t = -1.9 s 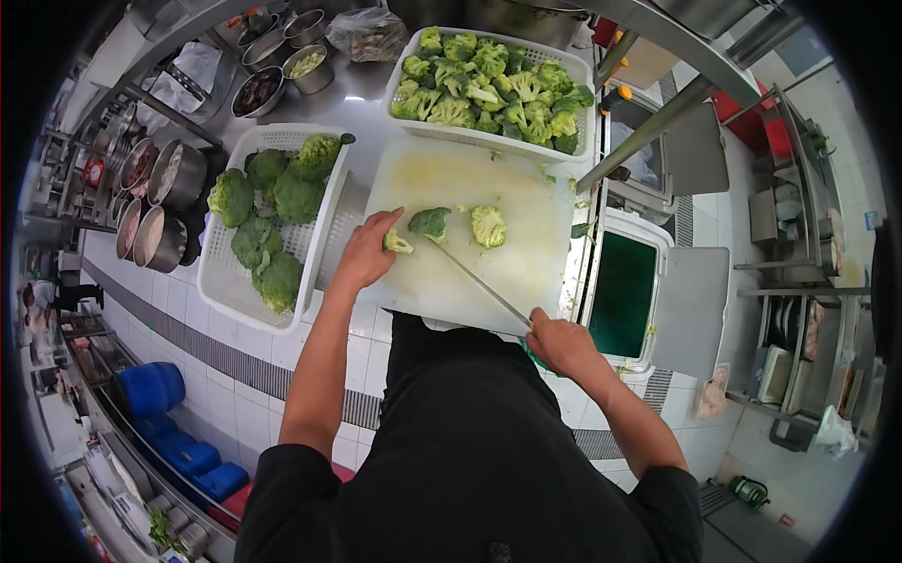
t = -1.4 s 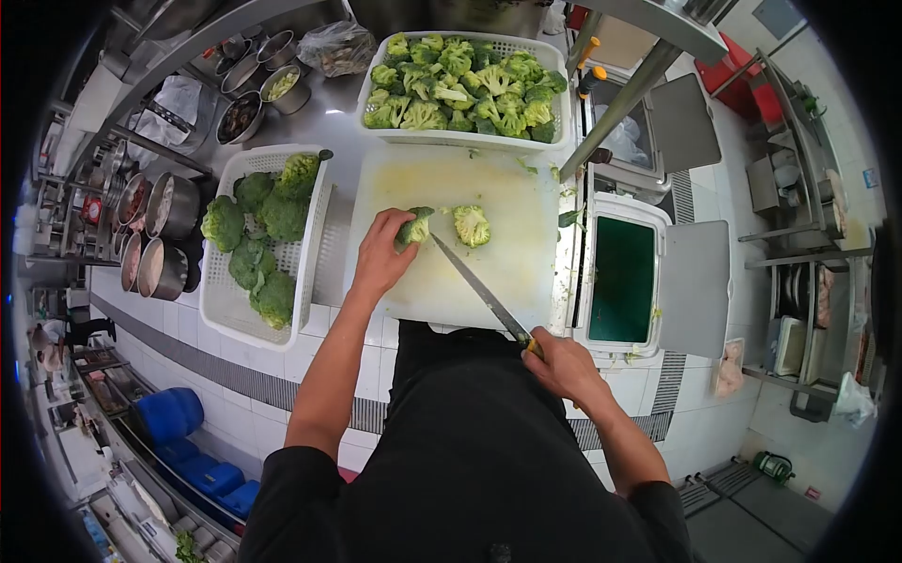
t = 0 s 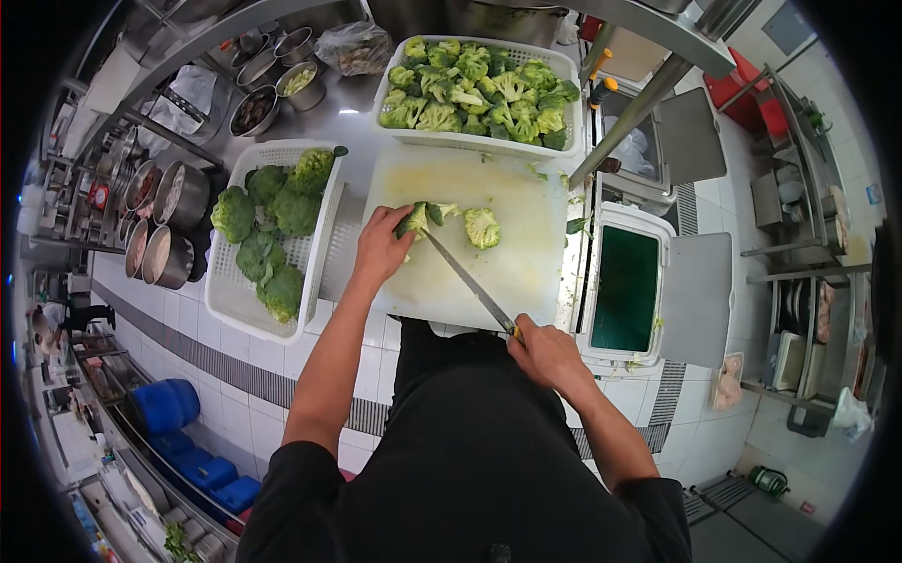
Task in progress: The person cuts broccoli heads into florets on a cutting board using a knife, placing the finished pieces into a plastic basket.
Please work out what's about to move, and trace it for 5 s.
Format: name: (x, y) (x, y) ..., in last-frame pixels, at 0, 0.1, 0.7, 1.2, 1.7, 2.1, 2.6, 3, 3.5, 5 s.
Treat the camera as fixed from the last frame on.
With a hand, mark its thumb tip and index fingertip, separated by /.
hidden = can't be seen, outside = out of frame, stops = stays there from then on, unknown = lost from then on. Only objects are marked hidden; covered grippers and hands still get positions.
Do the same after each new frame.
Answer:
long knife with yellow handle: (483, 297) (484, 295) (483, 281) (518, 315) (524, 318) (542, 294) (563, 303) (581, 300) (573, 293) (531, 310)
dark green broccoli chunk: (414, 220) (416, 219) (416, 205) (430, 196) hidden hidden hidden hidden hidden hidden
small broccoli floret: hidden hidden (389, 253) (389, 253) (389, 253) (439, 202) (474, 184) hidden hidden hidden
small broccoli floret: (441, 213) (441, 213) (441, 213) (441, 213) (441, 213) (441, 213) (496, 167) hidden hidden hidden
left hand: (410, 234)/(407, 207) (413, 233)/(411, 205) (393, 235)/(395, 193) (428, 209)/(437, 192) (405, 192)/(424, 148) (422, 222)/(441, 183) (459, 199)/(487, 166) (512, 58)/(533, 32) (469, 200)/(500, 182) (479, 257)/(474, 228)
right hand: (514, 340)/(525, 334) (512, 336)/(523, 329) (512, 317)/(523, 311) (541, 360)/(552, 353) (549, 365)/(558, 357) (567, 348)/(576, 341) (579, 358)/(586, 347) (589, 361)/(595, 357) (581, 342)/(590, 342) (546, 357)/(560, 353)

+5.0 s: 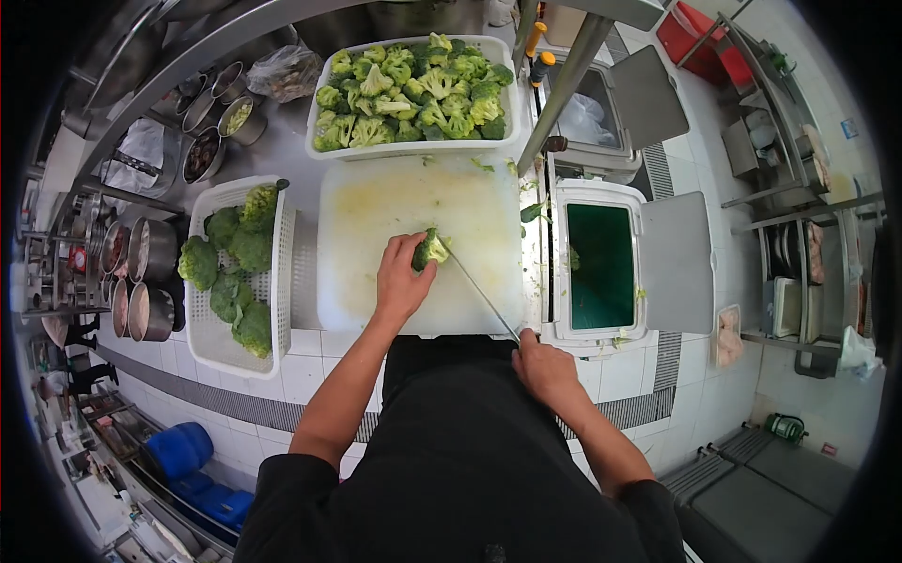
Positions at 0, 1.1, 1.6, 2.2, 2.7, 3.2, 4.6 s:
long knife with yellow handle: (493, 310) (480, 303) (525, 324) (533, 305) (483, 270) (478, 285) (427, 255)
pale green broccoli chunk: (430, 251) (416, 248) (440, 230) (439, 101) hidden hidden hidden
broccoli head: (199, 262) (199, 262) (199, 262) (199, 262) (199, 262) (197, 264) (400, 274)
left hand: (432, 265)/(422, 236) (398, 266)/(405, 239) (445, 240)/(445, 214) (452, 106)/(448, 88) (290, 267)/(290, 259) (187, 279)/(177, 281) (394, 292)/(373, 264)
right hand: (516, 355)/(531, 348) (511, 342)/(525, 334) (556, 369)/(569, 366) (548, 362)/(562, 359) (514, 321)/(526, 310) (507, 333)/(520, 324) (453, 309)/(464, 296)

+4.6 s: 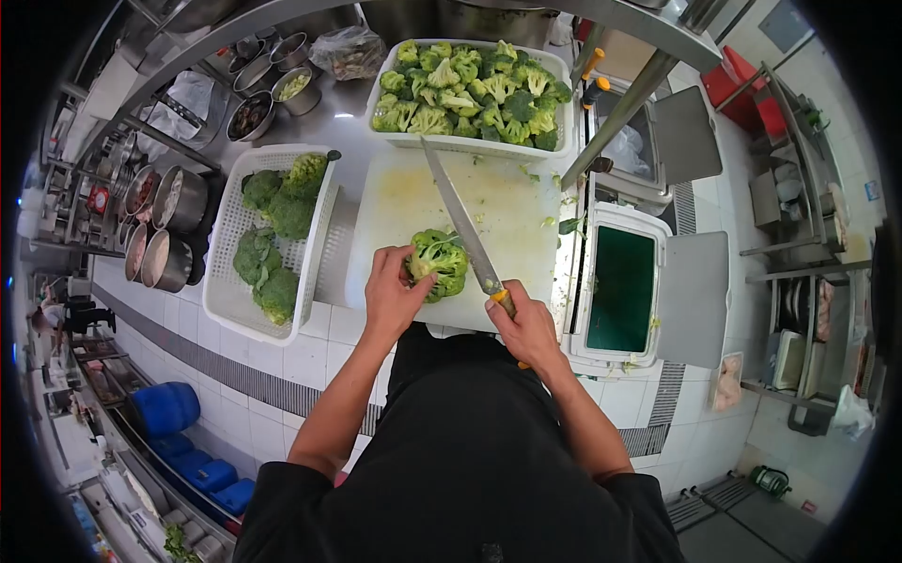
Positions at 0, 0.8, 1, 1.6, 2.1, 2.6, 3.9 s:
long knife with yellow handle: (472, 246) (454, 212) (434, 229) (452, 196) (450, 197) (430, 205) (466, 277)
broccoli head: (437, 263) (428, 258) (420, 259) (428, 256) (428, 247) (422, 242) (436, 243)
left hand: (432, 278)/(415, 247) (418, 271)/(399, 258) (413, 279)/(405, 254) (419, 277)/(413, 255) (416, 255)/(404, 251) (411, 265)/(413, 240) (425, 275)/(411, 259)
right hand: (490, 302)/(500, 292) (463, 265)/(474, 259) (451, 277)/(461, 269) (460, 253)/(469, 247) (457, 252)/(468, 244) (448, 258)/(457, 251) (505, 323)/(517, 315)

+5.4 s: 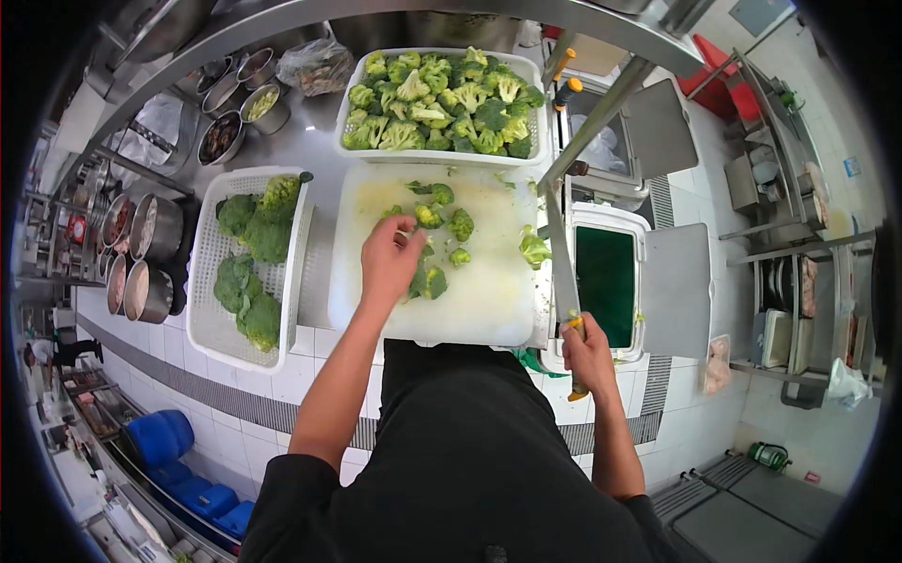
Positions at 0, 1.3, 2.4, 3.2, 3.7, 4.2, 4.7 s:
long knife with yellow handle: (562, 274) (546, 317) (542, 306) (555, 311) (551, 309) (551, 304) (559, 311)
round broccoli floret: (461, 224) (461, 224) (461, 224) (461, 224) (465, 226) (454, 200) hidden
left hand: (426, 239)/(413, 225) (503, 228)/(512, 215) (500, 229)/(507, 217) (429, 197)/(429, 180) (460, 256)/(476, 232) (456, 215)/(464, 197) (417, 41)/(406, 37)
right hand: (563, 326)/(563, 330) (556, 372)/(566, 372) (555, 349)/(567, 345) (564, 360)/(573, 358) (560, 355)/(571, 355) (560, 355)/(570, 356) (565, 363)/(574, 366)

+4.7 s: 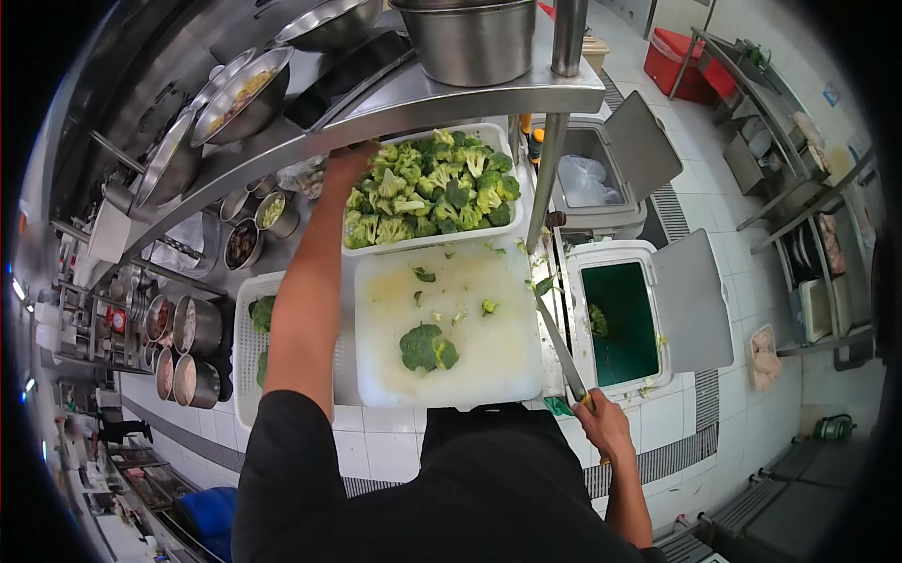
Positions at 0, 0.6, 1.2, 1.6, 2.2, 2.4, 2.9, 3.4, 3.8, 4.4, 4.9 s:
long knife with yellow handle: (564, 359) (541, 360) (503, 347) (479, 311) (508, 364) (473, 392) (536, 339) (518, 358) (478, 377) (468, 388) (455, 380)
broccoli head: (423, 348) (423, 348) (366, 317) (391, 341) (402, 346) (384, 315) (397, 350) (424, 344) (425, 350) (428, 331) (432, 331)
left hand: (381, 142)/(372, 139) (388, 189)/(377, 172) (382, 330)/(358, 298) (447, 365)/(444, 337) (401, 349)/(409, 314) (378, 335)/(374, 301) (379, 343)/(387, 329) (416, 344)/(402, 314) (423, 372)/(409, 335) (425, 348)/(417, 317) (424, 346)/(415, 317)
right hand: (576, 406)/(589, 407) (561, 407)/(572, 406) (534, 387)/(545, 379) (493, 344)/(506, 343) (521, 411)/(532, 413) (495, 433)/(508, 433) (523, 380)/(529, 379) (525, 409)/(537, 399) (494, 421)/(508, 412) (483, 437)/(498, 425) (470, 427)/(486, 418)

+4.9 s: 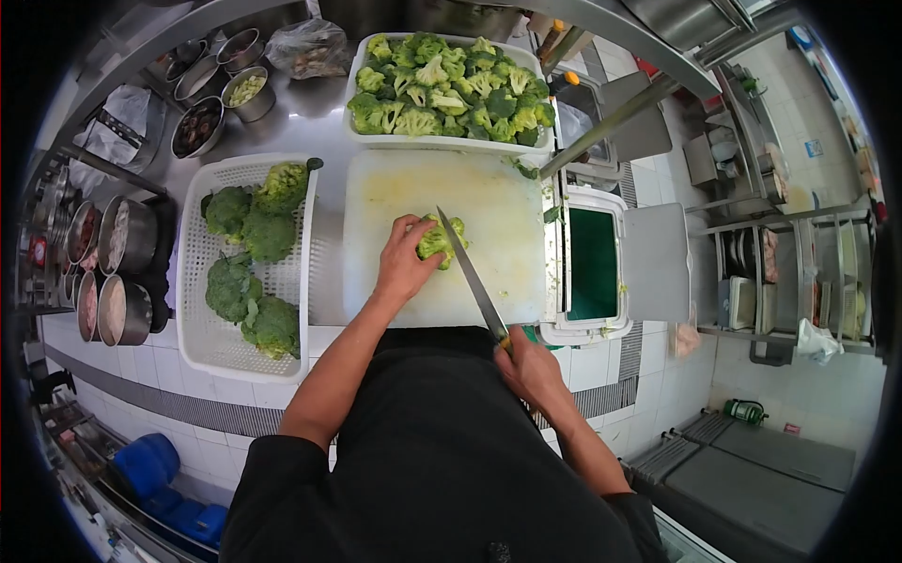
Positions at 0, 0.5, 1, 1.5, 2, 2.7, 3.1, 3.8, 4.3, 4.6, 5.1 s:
long knife with yellow handle: (481, 296) (446, 253) (479, 313) (467, 314) (468, 307) (527, 323) (515, 314) (519, 302) (544, 293) (559, 305) (567, 293)
broccoli head: (441, 241) (413, 232) (405, 227) stops
pale broccoli half: hidden (468, 237) (468, 237) (468, 237) (468, 237) (478, 239) (474, 233) (478, 230) (488, 226) (495, 226) (494, 86)
left hand: (439, 257)/(432, 222) (415, 252)/(416, 215) (397, 242)/(394, 215) (394, 250)/(395, 231) (399, 263)/(394, 237) (467, 252)/(469, 229) (466, 249)/(462, 231) (472, 247)/(469, 229) (480, 249)/(481, 222) (491, 229)/(498, 207) (503, 109)/(497, 87)
right hand: (499, 348)/(512, 339) (463, 296)/(474, 292) (507, 360)/(517, 354) (493, 358)/(504, 351) (498, 349)/(509, 343) (541, 379)/(552, 374) (532, 367)/(544, 361) (538, 350)/(550, 347) (550, 349)/(561, 349) (558, 353)/(563, 355) (562, 355)/(566, 355)

